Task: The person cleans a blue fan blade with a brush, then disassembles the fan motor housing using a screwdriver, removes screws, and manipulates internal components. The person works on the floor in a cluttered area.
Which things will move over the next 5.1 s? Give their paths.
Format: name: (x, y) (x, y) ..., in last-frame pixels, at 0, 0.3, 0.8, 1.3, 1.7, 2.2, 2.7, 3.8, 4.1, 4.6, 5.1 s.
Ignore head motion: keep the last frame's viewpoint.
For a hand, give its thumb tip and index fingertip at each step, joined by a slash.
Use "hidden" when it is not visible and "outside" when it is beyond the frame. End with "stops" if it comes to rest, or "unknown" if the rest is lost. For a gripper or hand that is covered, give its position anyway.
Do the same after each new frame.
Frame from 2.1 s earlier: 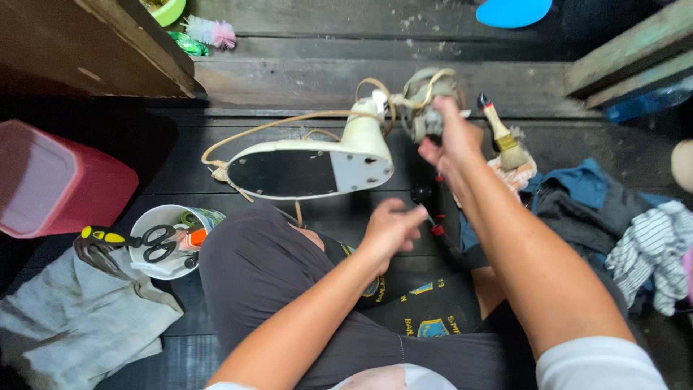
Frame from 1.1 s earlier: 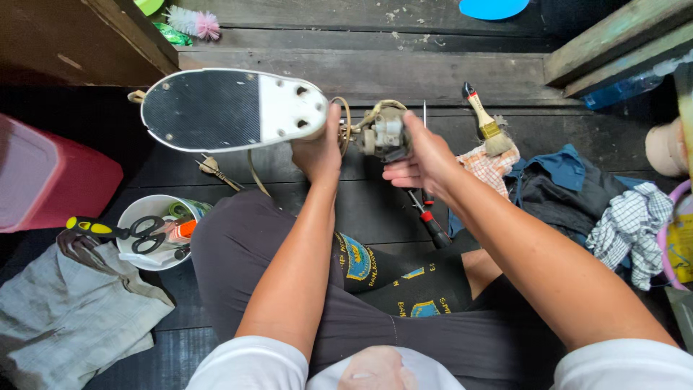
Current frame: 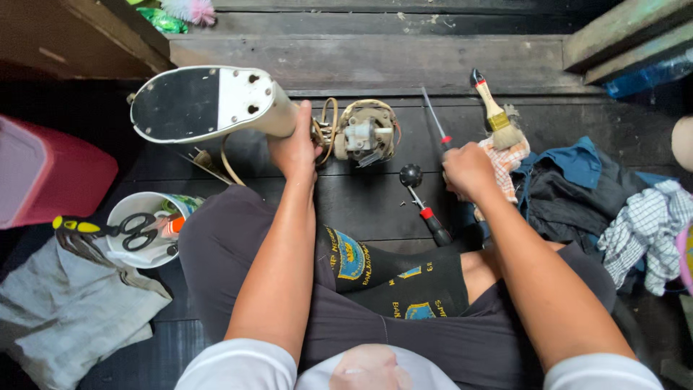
cream fan body with exposed motor: (271, 114) (286, 110) (279, 115) (279, 122) (276, 116) (285, 81) (283, 100) (277, 113) (278, 119) (274, 120) (268, 119)
long red and black screwdriver: (445, 139) (437, 89) (382, 84) (367, 76) (370, 79) (392, 78) (393, 115) (385, 136) (466, 95) (458, 152) (452, 160)
left hand: (308, 105)/(300, 114) (323, 105)/(313, 113) (314, 107)/(308, 116) (311, 112)/(300, 120) (303, 108)/(313, 119) (317, 107)/(305, 108) (335, 138)/(319, 128) (331, 124)/(321, 124) (330, 124)/(327, 126) (326, 124)/(312, 119) (323, 123)/(307, 118)
right hand: (449, 158)/(458, 158) (407, 154)/(446, 85) (370, 165)/(391, 71) (362, 155)/(378, 63) (365, 146)/(378, 77) (370, 134)/(392, 84) (374, 163)/(398, 116) (379, 174)/(395, 129) (468, 130)/(474, 115) (452, 174)/(472, 158) (448, 185)/(464, 166)

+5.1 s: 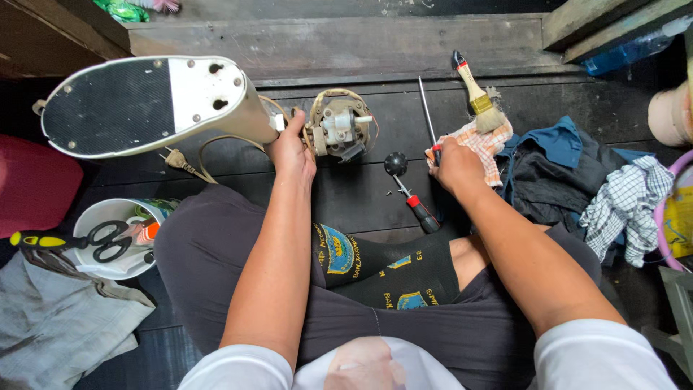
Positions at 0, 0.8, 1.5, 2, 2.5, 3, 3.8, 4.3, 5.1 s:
cream fan body with exposed motor: (240, 110) (245, 99) (255, 99) (256, 102) (255, 94) stops
short red and black screwdriver: (416, 205) (408, 193) (429, 173) (438, 157) (445, 150) (407, 162) (365, 134) (403, 128) (394, 126)
left hand: (300, 113)/(283, 108) (305, 116)/(298, 118) (306, 132)/(295, 140) (298, 133)/(300, 144) (289, 128)/(266, 147) (350, 128)/(355, 120) (343, 109)/(356, 110) (337, 104)/(337, 85) (343, 117)/(341, 103)
right hand: (432, 170)/(447, 150) (409, 198)/(418, 188) (425, 156)/(435, 159) (416, 160)/(435, 159) (426, 155)/(440, 160) (383, 120)/(374, 110) (355, 122)/(347, 137) (395, 112)/(390, 97) (390, 138)/(378, 121)

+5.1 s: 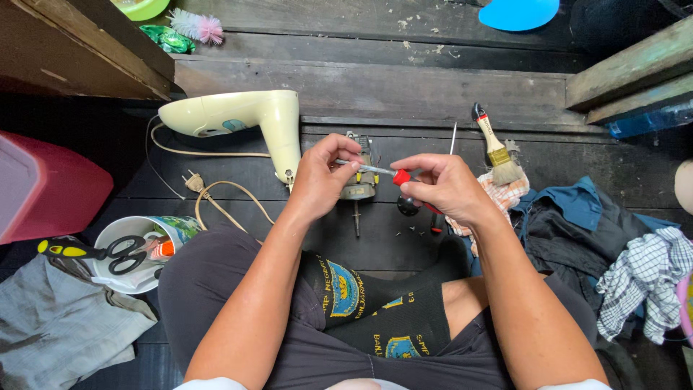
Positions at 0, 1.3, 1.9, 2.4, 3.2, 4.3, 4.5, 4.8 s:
short red and black screwdriver: (407, 181) (420, 165) (434, 136) (441, 144) (418, 189) (422, 189) (422, 189) (444, 175)
left hand: (359, 163)/(359, 151) (324, 164)/(336, 177) (288, 144)/(255, 152) (307, 156)/(293, 159) (316, 147)/(302, 141) (332, 154)/(316, 143) (332, 163)/(318, 147) (328, 156)/(313, 140)
right hand: (403, 190)/(393, 171) (415, 161)/(412, 145) (444, 144)/(452, 132) (462, 129)/(462, 132) (404, 154)/(409, 168) (411, 150)/(412, 166) (412, 150)/(413, 165) (447, 144)/(447, 145)

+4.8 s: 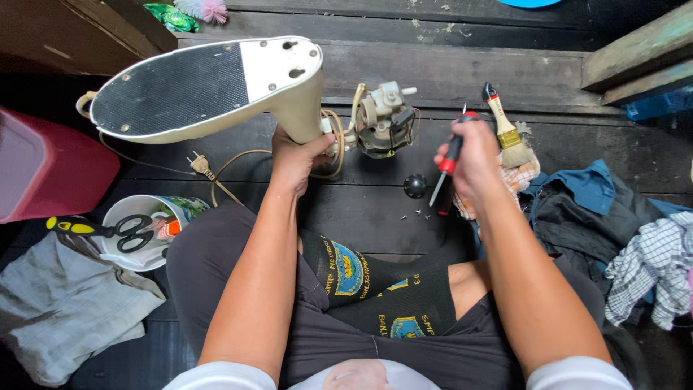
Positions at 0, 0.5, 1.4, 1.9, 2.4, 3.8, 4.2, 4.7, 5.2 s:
cream fan body with exposed motor: (292, 100) (302, 97) (305, 93) (310, 93) (314, 95) (329, 100) (328, 99) (340, 78) (344, 79)
short red and black screwdriver: (452, 156) (413, 110) (405, 110) (401, 115) (398, 121) (409, 131) (411, 135) (419, 131) (422, 128)
left hand: (333, 135)/(319, 119) (337, 140)/(321, 116) (340, 135)/(323, 112) (346, 133)/(325, 113) (349, 132)/(324, 106) (357, 136)/(336, 110) (356, 139)/(341, 114) (359, 141)/(349, 118) (369, 131)/(360, 120)
right hand: (456, 123)/(456, 125) (415, 107)/(434, 66) (405, 106)/(417, 66) (392, 103)/(425, 89) (394, 118)/(410, 93) (409, 137)/(427, 110) (413, 134)/(435, 123) (422, 128)/(443, 116) (422, 134)/(457, 122)

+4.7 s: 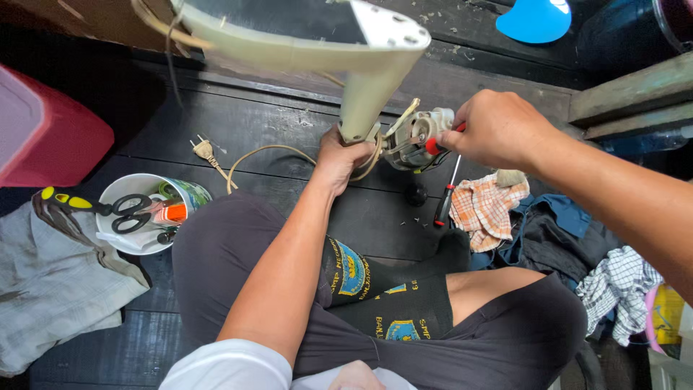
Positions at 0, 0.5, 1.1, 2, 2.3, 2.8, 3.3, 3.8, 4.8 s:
cream fan body with exposed motor: (366, 81) (370, 84) (376, 83) (358, 88) (351, 90) stops
short red and black screwdriver: (439, 142) (442, 139) (442, 139) (440, 116) (439, 113) (435, 123) (435, 125) (438, 120) (438, 117)
left hand: (374, 144)/(365, 121) (385, 137)/(377, 124) (388, 136)/(382, 123) (379, 134)/(374, 123) (373, 133)/(366, 118) stops
right hand: (444, 140)/(462, 131) (443, 146)/(474, 138) (453, 154)/(472, 133) (438, 132)/(448, 96) (440, 118)/(443, 80) (438, 111)/(453, 90) (438, 117)/(458, 98) (432, 119)/(452, 87) (443, 115)/(449, 83)

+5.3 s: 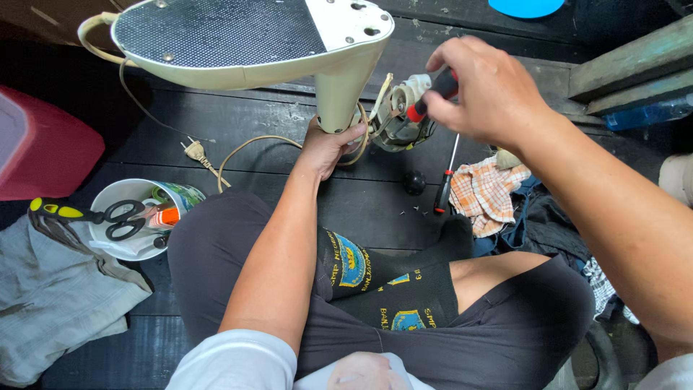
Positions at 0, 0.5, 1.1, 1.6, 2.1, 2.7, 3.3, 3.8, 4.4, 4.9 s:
cream fan body with exposed motor: (337, 81) (338, 80) (338, 79) (337, 76) (328, 94) (328, 90) (329, 85) (329, 84) (320, 82) (309, 81)
short red and black screwdriver: (427, 102) (426, 102) (426, 101) (425, 98) (426, 109) (428, 106) (426, 103) (425, 105) (446, 135) (379, 183)
left hand: (364, 126)/(357, 111) (365, 127)/(355, 110) (364, 125)/(356, 110) (362, 125)/(353, 108) (359, 139)/(351, 128) (356, 140)/(350, 124) (357, 139)/(352, 123) (357, 137)/(349, 123) (354, 135)/(348, 122) (351, 132)/(345, 119)
right hand: (430, 100)/(437, 69) (424, 91)/(443, 63) (423, 92)/(436, 63) (421, 91)/(444, 64) (422, 105)/(436, 80) (424, 108)/(435, 74) (426, 101)/(438, 66) (425, 100)/(439, 70) (464, 114)/(476, 101) (390, 169)/(406, 168)

